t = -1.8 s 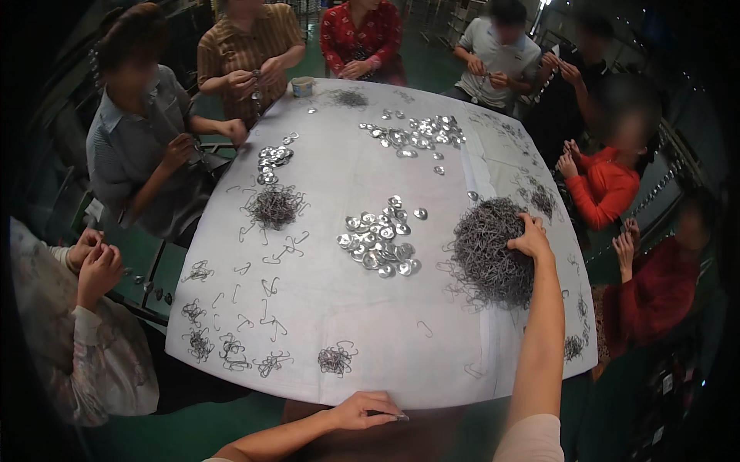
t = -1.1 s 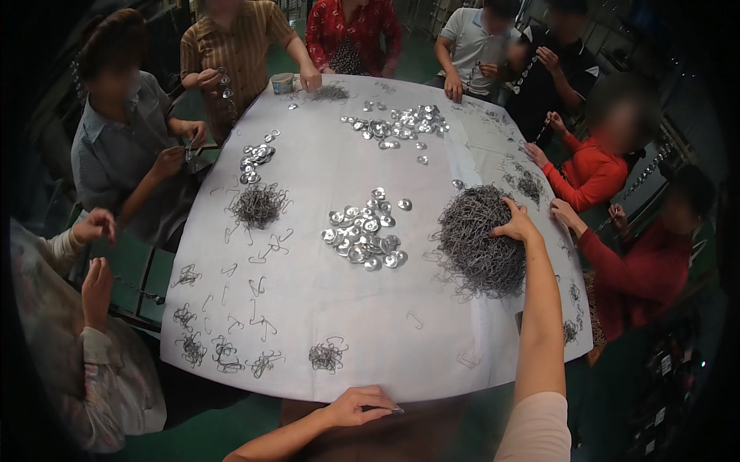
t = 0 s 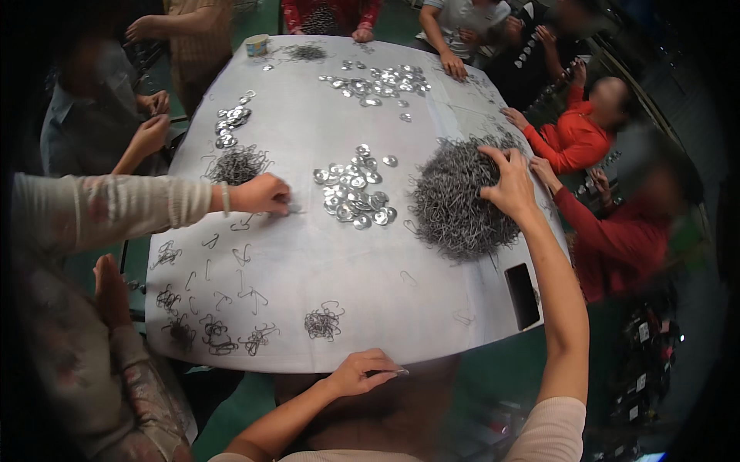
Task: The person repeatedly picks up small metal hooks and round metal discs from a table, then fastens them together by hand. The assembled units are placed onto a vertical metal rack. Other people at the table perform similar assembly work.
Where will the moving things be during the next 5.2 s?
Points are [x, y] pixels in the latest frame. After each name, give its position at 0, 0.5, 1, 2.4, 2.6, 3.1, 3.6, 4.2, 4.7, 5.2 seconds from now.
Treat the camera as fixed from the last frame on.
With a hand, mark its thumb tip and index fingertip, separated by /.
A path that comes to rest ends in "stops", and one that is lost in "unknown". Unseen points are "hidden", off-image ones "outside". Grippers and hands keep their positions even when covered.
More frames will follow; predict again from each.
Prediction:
small wire hook: hidden hidden hidden hidden hidden hidden hidden hidden [407, 297] [409, 314]
right hand: [484, 190]/[480, 151] [500, 177]/[494, 142] [495, 170]/[498, 142] [423, 286]/[427, 280] [392, 249]/[396, 242] [421, 241]/[422, 236] [403, 247]/[406, 245] [395, 277]/[404, 277] [403, 292]/[414, 292] [409, 318]/[409, 316]

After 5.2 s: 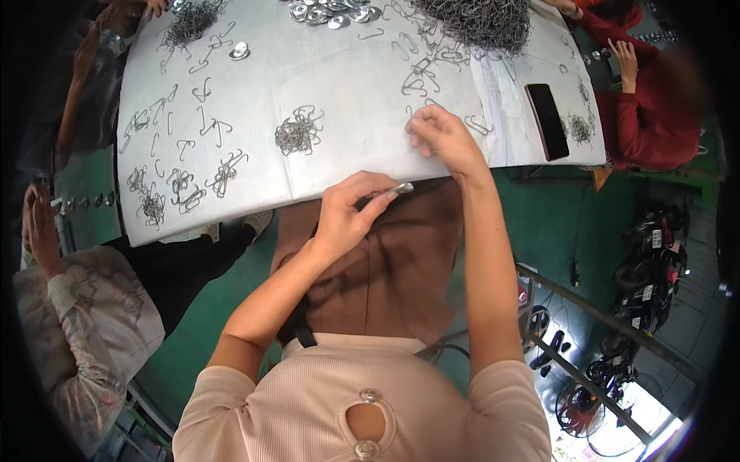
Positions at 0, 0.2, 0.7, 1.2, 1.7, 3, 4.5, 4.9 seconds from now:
small wire hook: [410, 120] [424, 155] [420, 177] hidden hidden hidden hidden hidden
round metal disc: hidden hidden hidden hidden [391, 101] [414, 180] [401, 210] [406, 209]
left hand: [389, 196]/[394, 185] [386, 199]/[387, 190] [392, 200]/[394, 190] [342, 33]/[323, 32] [378, 104]/[372, 97] [404, 191]/[400, 181] [389, 217]/[388, 207] [393, 217]/[391, 205]
right hand: [410, 123]/[411, 124] [427, 159]/[421, 156] [419, 185]/[418, 182] [421, 205]/[425, 199] [412, 204]/[415, 198] [416, 199]/[421, 196] [539, 86]/[541, 82] [448, 51]/[445, 51]

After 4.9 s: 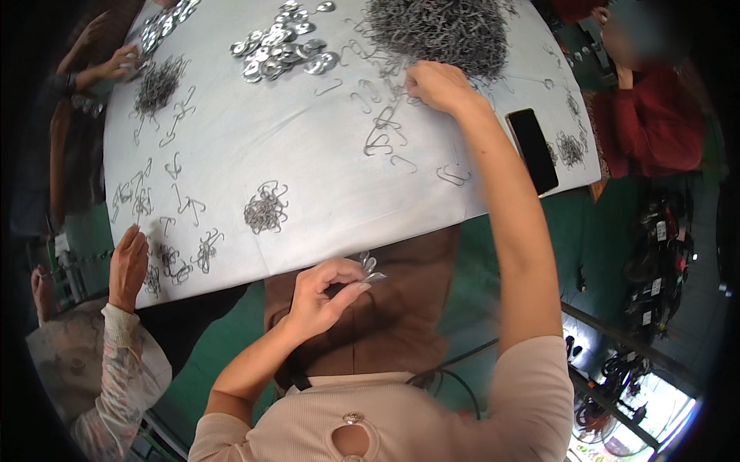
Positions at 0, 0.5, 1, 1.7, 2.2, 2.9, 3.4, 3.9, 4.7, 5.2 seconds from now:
chain of metal discs and hooks: [369, 269] [372, 282] [376, 289] [376, 281] [381, 281] [380, 277] [376, 278] [384, 276] [371, 270] [381, 268]
small wire hook: hidden hidden hidden [428, 114] [442, 131] hidden hidden hidden hidden hidden
small wire hook: hidden hidden hidden hidden hidden hidden [454, 148] [420, 186] [396, 278] hidden
left hand: [363, 286]/[360, 275] [362, 291]/[361, 280] [367, 296]/[366, 286] [374, 298]/[372, 289] [375, 296]/[374, 288] [369, 292]/[368, 285] [367, 293]/[367, 283] [370, 283]/[370, 274] [345, 200]/[345, 189] [327, 78]/[321, 70]
right hand: [417, 87]/[415, 87] [310, 159]/[307, 151] [344, 110]/[344, 102] [433, 103]/[442, 108] [459, 117]/[462, 119] [562, 133]/[564, 135] [463, 146]/[469, 145] [418, 181]/[417, 183] [390, 280]/[397, 276] [388, 281]/[393, 279]

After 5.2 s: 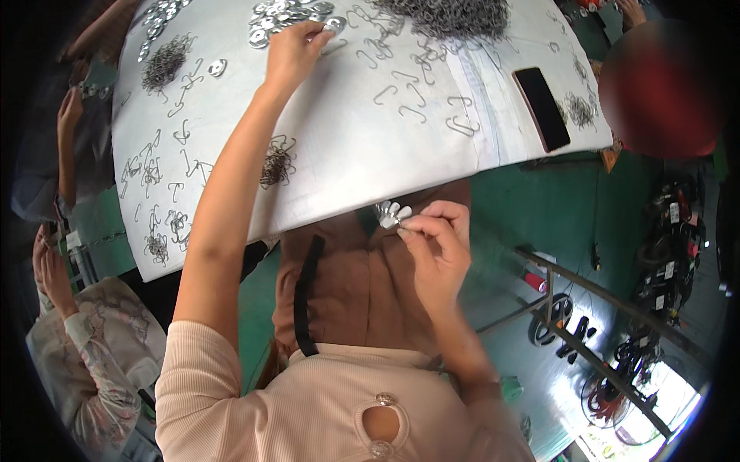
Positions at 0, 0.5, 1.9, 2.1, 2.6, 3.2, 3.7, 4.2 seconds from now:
chain of metal discs and hooks: [392, 214] [372, 216] [374, 214] [370, 206] [373, 208] [377, 206] [387, 207] [384, 204]
round metal disc: [334, 24] [379, 208] [376, 211] [371, 204] [373, 203] hidden hidden hidden
small wire hook: [416, 95] [416, 95] [416, 95] [409, 90] [385, 214] hidden hidden hidden
round metal disc: hidden hidden hidden [331, 24] [331, 24] [331, 24] [346, 29] [389, 193]
left hand: [331, 39]/[325, 33] [381, 197]/[387, 191] [359, 224]/[376, 185] [358, 221]/[364, 178] [360, 215]/[350, 173] [308, 55]/[305, 45] [343, 34]/[337, 20] [374, 202]/[383, 180]
right hand: [400, 228]/[406, 224] [384, 221]/[391, 215] [422, 121]/[425, 119] [413, 91]/[420, 90] [399, 212]/[397, 208] [385, 218]/[395, 211] [388, 221]/[398, 214] [386, 213]/[396, 207]

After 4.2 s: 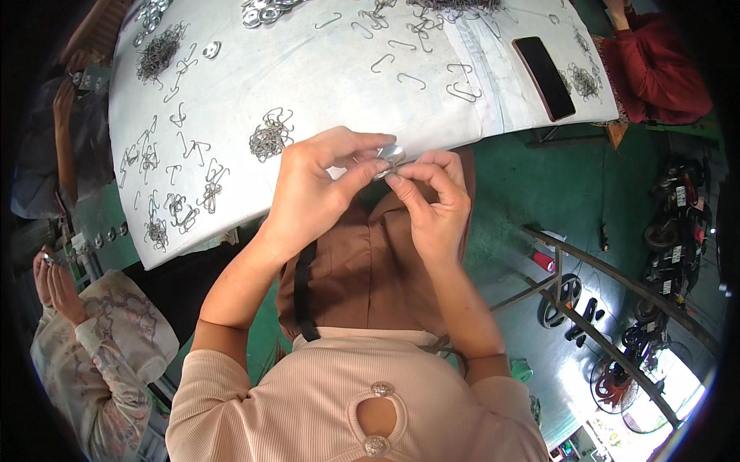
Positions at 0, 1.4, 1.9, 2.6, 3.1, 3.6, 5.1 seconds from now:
chain of metal discs and hooks: [386, 170] [380, 169] [379, 171] [369, 175] [372, 171] [382, 165] [616, 363]
round metal disc: [391, 154] [376, 166] hidden hidden hidden hidden hidden
small wire hook: hidden [401, 151] [399, 172] [381, 167] [382, 159] hidden hidden
round metal disc: hidden hidden hidden [363, 127] [382, 147] [383, 159] hidden
left hand: [375, 166]/[384, 143] [374, 177]/[378, 158] [281, 14]/[269, 18] [354, 143]/[350, 139] [371, 165]/[367, 154] [375, 179]/[368, 169] [427, 147]/[468, 140]
right hand: [389, 179]/[399, 172] [392, 166]/[400, 158] [393, 180]/[401, 174] [379, 176]/[389, 170] [381, 170]/[397, 159] [409, 73]/[414, 73] unknown

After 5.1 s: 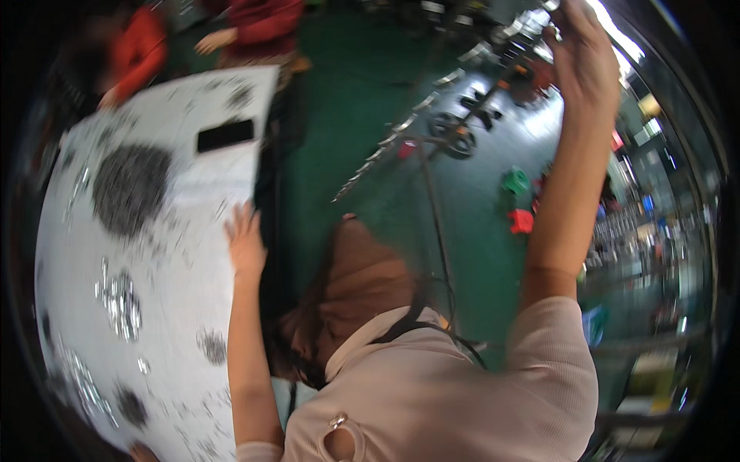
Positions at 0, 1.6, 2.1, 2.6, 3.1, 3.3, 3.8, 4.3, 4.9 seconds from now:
chain of metal discs and hooks: [422, 110] [612, 247] [613, 243] hidden hidden hidden hidden hidden hidden
left hand: [257, 246]/[257, 213] [242, 244]/[250, 239] [242, 243]/[249, 239] [240, 243]/[248, 238] [263, 245]/[265, 229] [260, 255]/[258, 237] [318, 275]/[312, 272] [349, 283]/[346, 282] [232, 357]/[229, 351]
right hand: [571, 7]/outside [719, 206]/[718, 203] unknown

